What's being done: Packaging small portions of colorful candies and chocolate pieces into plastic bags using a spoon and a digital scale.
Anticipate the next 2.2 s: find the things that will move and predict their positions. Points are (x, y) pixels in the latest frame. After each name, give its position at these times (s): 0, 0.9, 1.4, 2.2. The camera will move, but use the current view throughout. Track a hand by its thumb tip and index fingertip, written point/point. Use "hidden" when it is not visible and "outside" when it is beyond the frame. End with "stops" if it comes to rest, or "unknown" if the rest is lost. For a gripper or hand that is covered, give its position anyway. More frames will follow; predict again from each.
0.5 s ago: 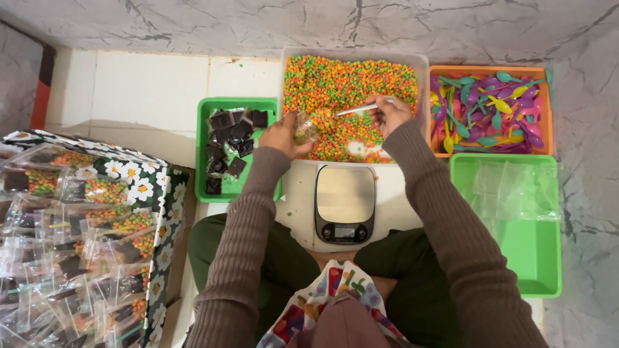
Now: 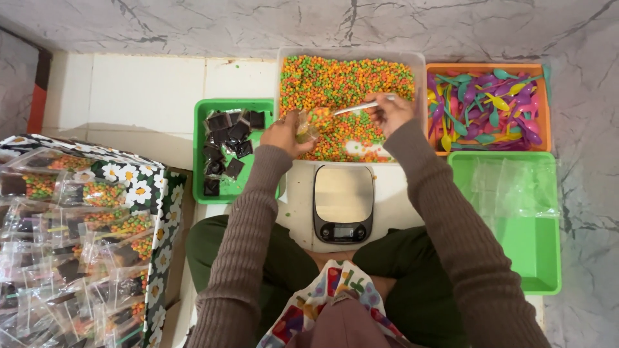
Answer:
small clear plastic bag of candies: (307, 129) (281, 123) (292, 128) (309, 128)
white spoon: (352, 108) (353, 142) (359, 125) hidden
left hand: (315, 144)/(298, 116) (299, 132)/(276, 105) (306, 143)/(285, 111) (319, 143)/(302, 108)
right hand: (378, 94)/(370, 97) (364, 133)/(357, 135) (385, 115)/(377, 116) (345, 138)/(335, 132)

